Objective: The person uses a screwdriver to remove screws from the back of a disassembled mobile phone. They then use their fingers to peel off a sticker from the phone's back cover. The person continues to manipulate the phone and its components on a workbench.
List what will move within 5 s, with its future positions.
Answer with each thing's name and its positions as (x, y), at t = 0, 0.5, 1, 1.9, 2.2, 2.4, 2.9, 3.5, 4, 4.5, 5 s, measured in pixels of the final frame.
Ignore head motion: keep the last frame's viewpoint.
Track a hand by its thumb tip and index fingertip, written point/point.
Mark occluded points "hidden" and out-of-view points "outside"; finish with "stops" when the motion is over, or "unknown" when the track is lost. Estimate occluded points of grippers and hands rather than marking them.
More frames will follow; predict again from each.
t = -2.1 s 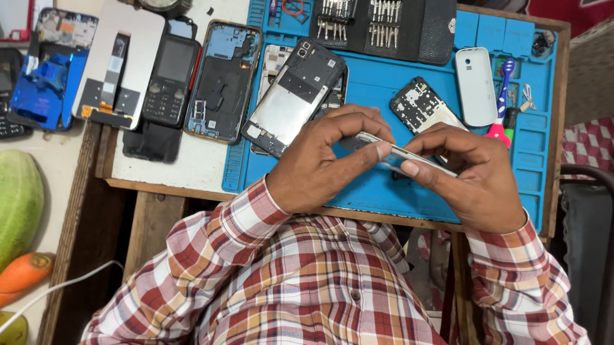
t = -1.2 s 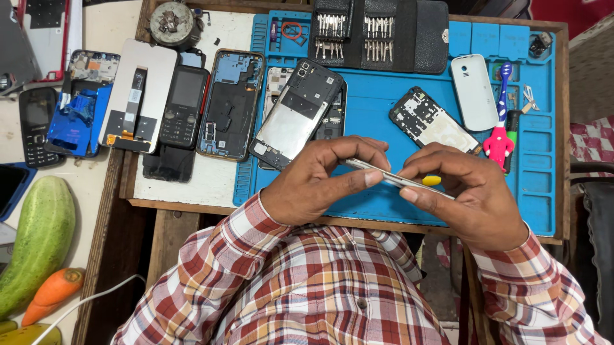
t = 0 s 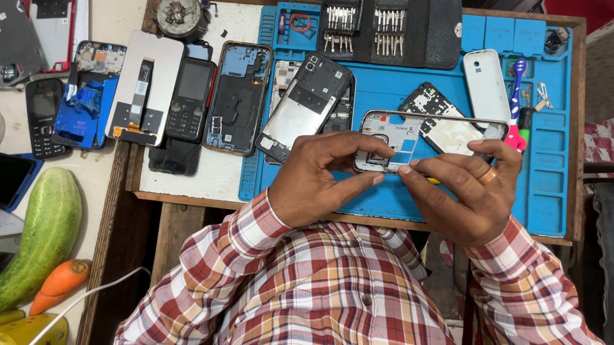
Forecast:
silver phone housing frame: (432, 146) (426, 148) (427, 149) (419, 147) (404, 146) (403, 143) (404, 144) (406, 144) (410, 142) (409, 145) (423, 141)
left hand: (379, 180)/(389, 151) (375, 181)/(389, 154) (379, 178)/(401, 152) (378, 176)/(394, 137) (375, 177)/(380, 133) (375, 173)/(377, 126) (383, 176)/(388, 164) (386, 172)/(388, 155) (389, 168)/(391, 152) (388, 169)/(391, 156) (379, 154)/(383, 125)
right hand: (412, 177)/(403, 173) (403, 177)/(403, 173) (408, 174)/(409, 164) (405, 174)/(396, 162) (393, 182)/(390, 169) (397, 183)/(395, 169) (405, 175)/(406, 164) (406, 173)/(408, 159) (404, 174)/(408, 161) (404, 176)/(406, 159) (409, 175)/(402, 170)

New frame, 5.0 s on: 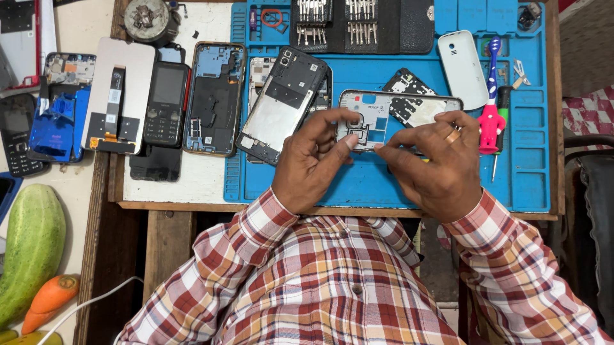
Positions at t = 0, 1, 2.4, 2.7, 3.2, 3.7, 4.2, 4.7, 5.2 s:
silver phone housing frame: (399, 123) (389, 136) (381, 136) (373, 136) (372, 134) (372, 136) (374, 139) (377, 140) (379, 141)
left hand: (357, 139)/(359, 109) (343, 163)/(347, 131) (341, 168)/(345, 136) (346, 168)/(339, 126) (341, 165)/(331, 122) (342, 166)/(330, 128) (343, 168)/(334, 129) (345, 171)/(339, 129) (346, 171)/(340, 131)
right hand: (389, 157)/(381, 153) (374, 168)/(375, 163) (367, 162)/(365, 155) (364, 163)/(365, 156) (369, 165)/(367, 162) (368, 169)/(369, 160) (371, 171)/(370, 163) stops

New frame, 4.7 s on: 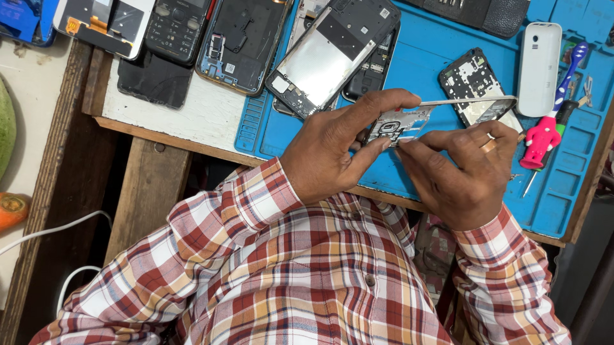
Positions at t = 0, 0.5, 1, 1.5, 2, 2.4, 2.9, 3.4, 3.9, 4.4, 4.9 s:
left hand: (389, 146)/(411, 95) (391, 146)/(414, 99) (388, 147)/(415, 101) (390, 147)/(416, 95) (392, 145)/(418, 90) (380, 146)/(402, 92) (398, 144)/(420, 99) (392, 154)/(385, 150) (393, 153)/(376, 149) (398, 151)/(375, 152) (394, 153)/(373, 153)
right hand: (404, 154)/(410, 143) (404, 153)/(408, 145) (400, 153)/(409, 152) (400, 157)/(406, 151) (398, 155)/(404, 151) (405, 160)/(417, 150) (401, 157)/(408, 150) (412, 158)/(428, 158) (413, 154)/(415, 157) (416, 152)/(422, 148) (412, 153)/(416, 153)

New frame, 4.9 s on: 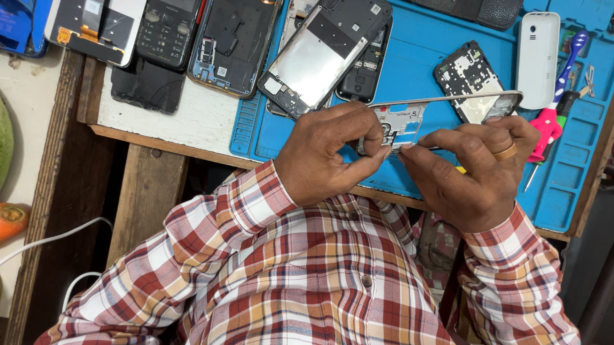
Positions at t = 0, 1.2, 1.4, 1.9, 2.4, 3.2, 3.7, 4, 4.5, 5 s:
left hand: (387, 151)/(366, 152) (382, 157)/(375, 149) (384, 157)/(377, 149) (388, 157)/(372, 153) (380, 157)/(388, 149) (388, 157)/(391, 89) (391, 160)/(394, 90) (386, 162)/(395, 95) (389, 160)/(396, 94) (388, 156)/(398, 99)
right hand: (407, 151)/(410, 152) (408, 155)/(413, 155) (402, 155)/(408, 153) (411, 154)/(417, 160) (412, 154)/(418, 157) (413, 157)/(428, 155) (412, 158)/(418, 160) (407, 157)/(400, 159) (409, 157)/(405, 162) (401, 162)/(407, 163)

